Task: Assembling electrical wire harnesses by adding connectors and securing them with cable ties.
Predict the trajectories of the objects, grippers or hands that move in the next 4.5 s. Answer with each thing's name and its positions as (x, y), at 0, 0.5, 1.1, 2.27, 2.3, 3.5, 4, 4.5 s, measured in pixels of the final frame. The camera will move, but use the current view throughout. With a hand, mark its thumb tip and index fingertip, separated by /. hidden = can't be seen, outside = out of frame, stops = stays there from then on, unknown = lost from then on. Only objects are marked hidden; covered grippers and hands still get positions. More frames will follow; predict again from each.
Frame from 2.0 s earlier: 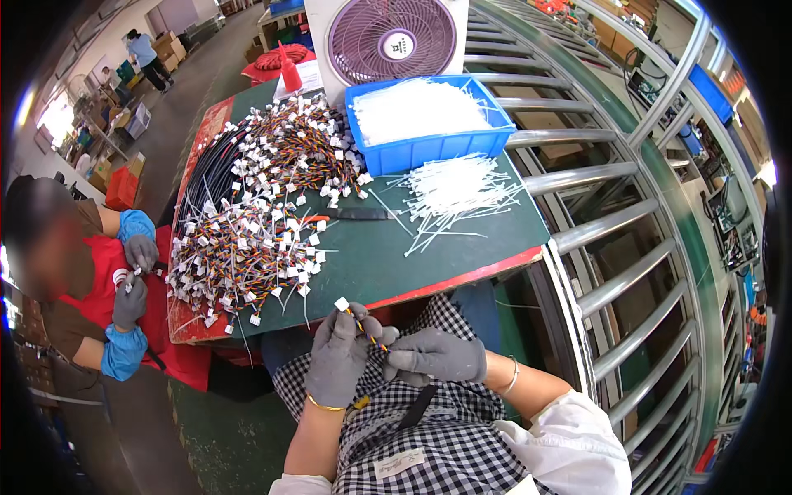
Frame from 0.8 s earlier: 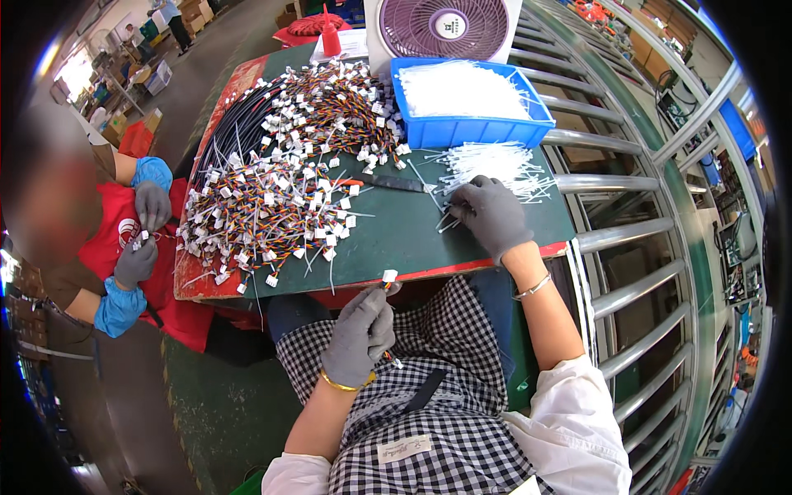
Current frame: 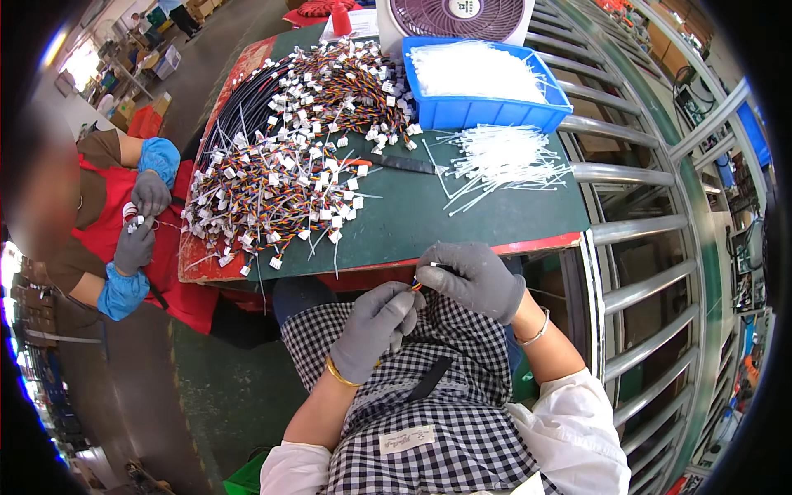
twisted multicolor wire harness with white connectors: (411, 301) (398, 288) (387, 288) (399, 288) (400, 288) (396, 316) (408, 314) (401, 304)
white cable tie: (434, 266) (442, 269) (453, 272) (452, 269) (452, 269) (425, 271) (395, 269) (378, 262)
left hand: (406, 293)/(423, 307) (404, 291)/(403, 283) (387, 282)/(399, 279) (403, 296)/(404, 281) (404, 297)/(404, 281) (402, 280)/(408, 260) (394, 275)/(400, 257) (383, 275)/(395, 263)
right hand: (424, 277)/(425, 267) (450, 247)/(436, 267) (490, 254)/(468, 257) (443, 272)/(435, 266) (440, 272)/(432, 267) (414, 283)/(408, 273) (415, 286)/(417, 258) (417, 313)/(398, 293)

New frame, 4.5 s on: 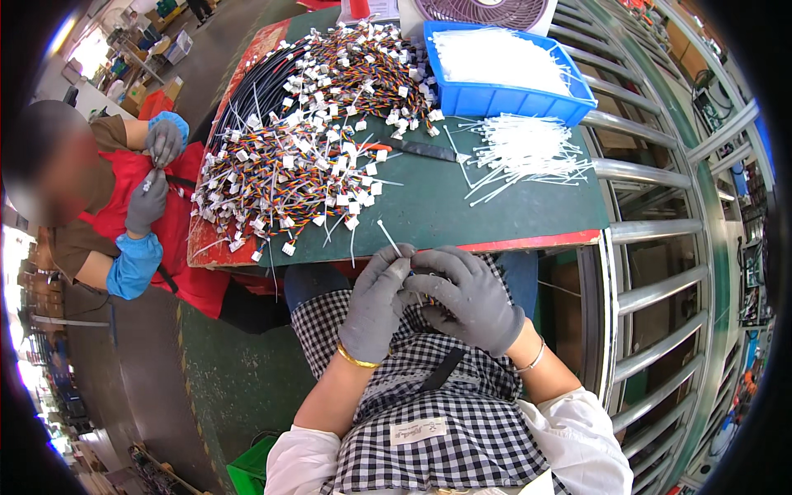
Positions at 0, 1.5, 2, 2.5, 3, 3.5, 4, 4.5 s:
twisted multicolor wire harness with white connectors: (418, 295) (422, 287) (426, 326) (451, 337) (342, 213) hidden hidden hidden
white cable tie: (396, 250) (435, 276) (441, 294) (423, 312) (295, 199) hidden hidden hidden
left hand: (401, 264)/(413, 252) (429, 291)/(430, 274) (436, 303)/(436, 288) (420, 308)/(424, 287) (291, 202)/(277, 174) (345, 99)/(348, 80) (365, 70)/(377, 63) (440, 218)/(452, 202)
right hand: (434, 305)/(416, 283) (442, 288)/(440, 268) (456, 289)/(454, 283) (456, 317)/(447, 319) (483, 272)/(476, 271) (490, 241)/(490, 238) (487, 239)/(484, 236) (500, 230)/(475, 223)

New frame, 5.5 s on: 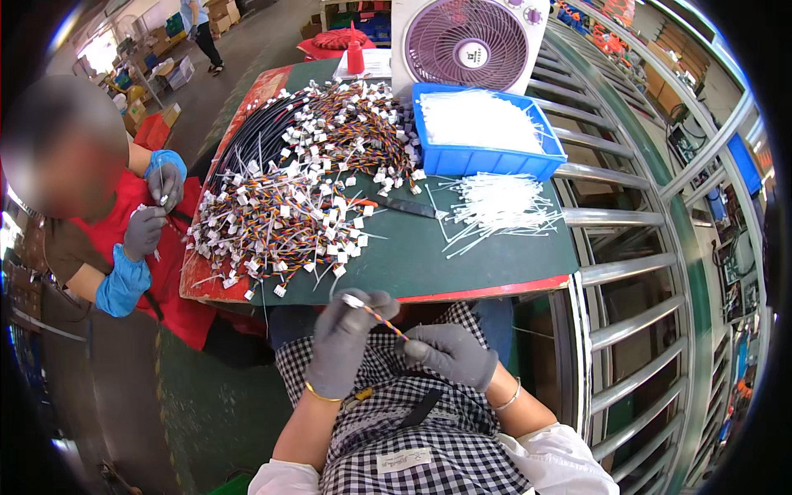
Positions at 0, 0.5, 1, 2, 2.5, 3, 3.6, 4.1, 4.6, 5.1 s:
twisted multicolor wire harness with white connectors: (389, 325) (374, 352) (379, 346) (381, 341) (386, 324) (392, 343) (397, 340) (384, 363) (381, 347) (385, 347)
white cable tie: (437, 213) (445, 229) (455, 247) (425, 299) (426, 296) (409, 323) (412, 333) (422, 339) (427, 314) (423, 315)
left hand: (365, 306)/(375, 298) (375, 328)/(385, 308) (375, 328)/(380, 300) (382, 325)/(376, 298) (389, 325)/(378, 299) (391, 344)/(391, 313) (393, 343)/(390, 320) (390, 347)/(382, 311) (384, 337)/(366, 304) (388, 338)/(367, 304)
right hand: (412, 348)/(407, 349) (437, 193)/(447, 193) (453, 206)/(449, 218) (449, 295)/(446, 285) (446, 285)/(440, 281) (416, 328)/(406, 314) (414, 325)/(408, 341) (409, 326)/(406, 337) (442, 310)/(435, 302) (434, 312)/(428, 305)

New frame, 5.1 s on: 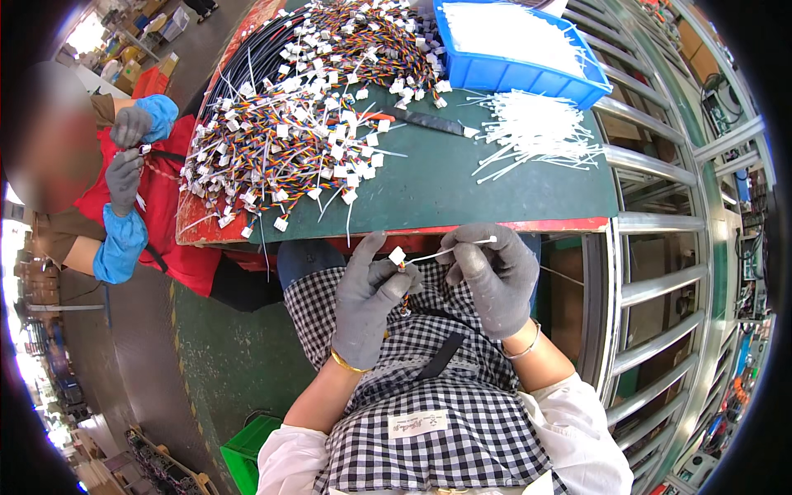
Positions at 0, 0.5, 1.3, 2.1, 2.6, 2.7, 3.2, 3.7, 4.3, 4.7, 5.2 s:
twisted multicolor wire harness with white connectors: (403, 286) (410, 288) (410, 294) (423, 301) (441, 300) (442, 295) (411, 261) (408, 264) (402, 281) (409, 294) (409, 300)
white cable tie: (450, 251) (444, 243) (438, 244) (448, 242) (433, 255) (424, 255) (412, 247) (406, 250) (404, 269) (416, 278) (420, 273)
left hand: (408, 276)/(383, 234) (415, 281)/(391, 235) (420, 280)/(400, 239) (415, 272)/(419, 251) (422, 274)/(420, 260) (419, 268)/(417, 256) (402, 255)/(413, 236) (400, 253)/(414, 249) (396, 256)/(409, 242) (406, 264)/(408, 254) (410, 272)/(412, 263)
right hand: (465, 247)/(457, 239) (436, 253)/(433, 248) (423, 264)/(423, 257) (438, 258)/(435, 254) (433, 262)/(432, 264) (434, 266)/(431, 258) (427, 295)/(422, 271) (420, 293)/(420, 275) (421, 298)/(424, 286) (432, 268)/(425, 253) (432, 285)/(420, 255)

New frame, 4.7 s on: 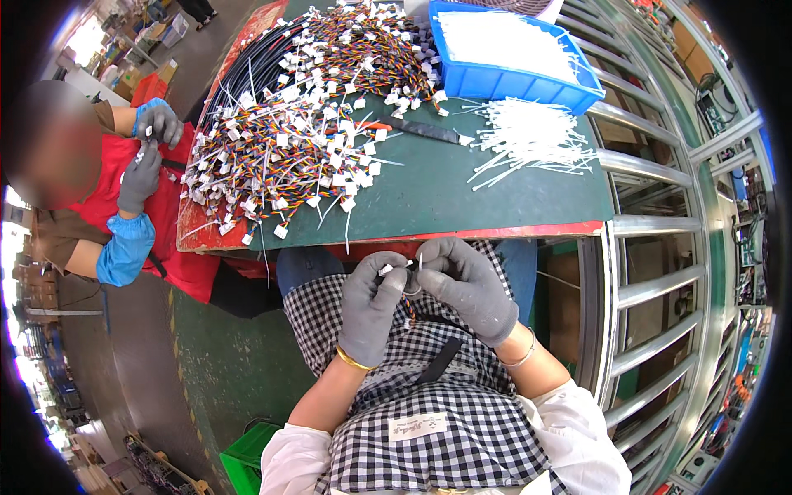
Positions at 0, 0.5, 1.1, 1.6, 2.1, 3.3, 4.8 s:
white cable tie: (413, 285) (417, 279) (418, 288) (422, 287) (425, 313) hidden hidden
left hand: (403, 271)/(405, 261) (407, 279)/(409, 271) (413, 288)/(412, 280) (415, 283)/(420, 280) (409, 299)/(414, 293) (358, 93)/(340, 87) (439, 246)/(461, 238)
right hand: (428, 274)/(422, 260) (429, 291)/(417, 262) (432, 285)/(425, 279) (442, 276)/(436, 272) (464, 298)/(451, 302) (480, 200)/(478, 195) (459, 290)/(445, 312)

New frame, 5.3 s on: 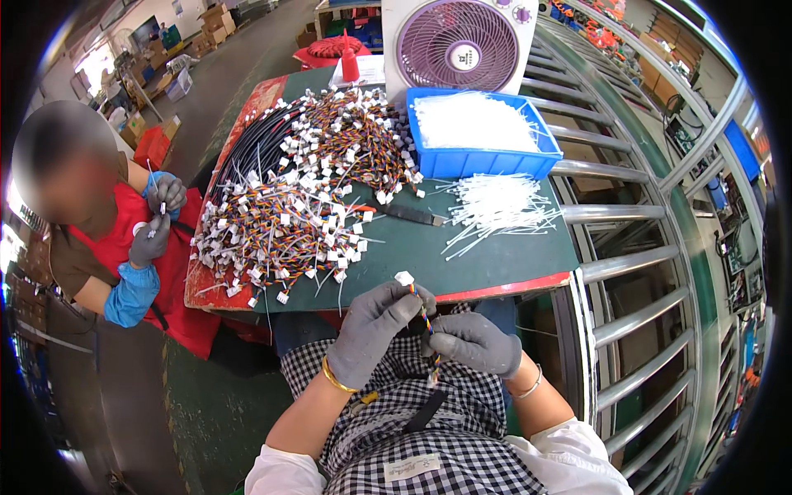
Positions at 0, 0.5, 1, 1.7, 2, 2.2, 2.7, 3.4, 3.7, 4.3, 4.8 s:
twisted multicolor wire harness with white connectors: (428, 328) (419, 321) (391, 337) (388, 342) (392, 343) (399, 344) (399, 357) (391, 336) (393, 346) (391, 346) (392, 337)
white cable tie: hidden hidden hidden hidden (517, 177) (492, 220) (417, 329) (418, 302) (430, 308) stops
left hand: (419, 300)/(432, 299) (406, 293)/(418, 293) (382, 307)/(399, 312) (387, 314)/(402, 318) (392, 320)/(408, 324) (396, 320)/(412, 320) (399, 331)/(415, 344) (393, 329)/(402, 327) stops
right hand: (439, 343)/(428, 349) (437, 332)/(425, 341) (453, 245)/(452, 229) (473, 177)/(469, 167) (506, 161)/(503, 150) (543, 185)/(534, 172) (422, 314)/(417, 307) (447, 286)/(441, 287) (476, 298)/(469, 296) (475, 302)/(470, 302) (470, 303)/(465, 303)

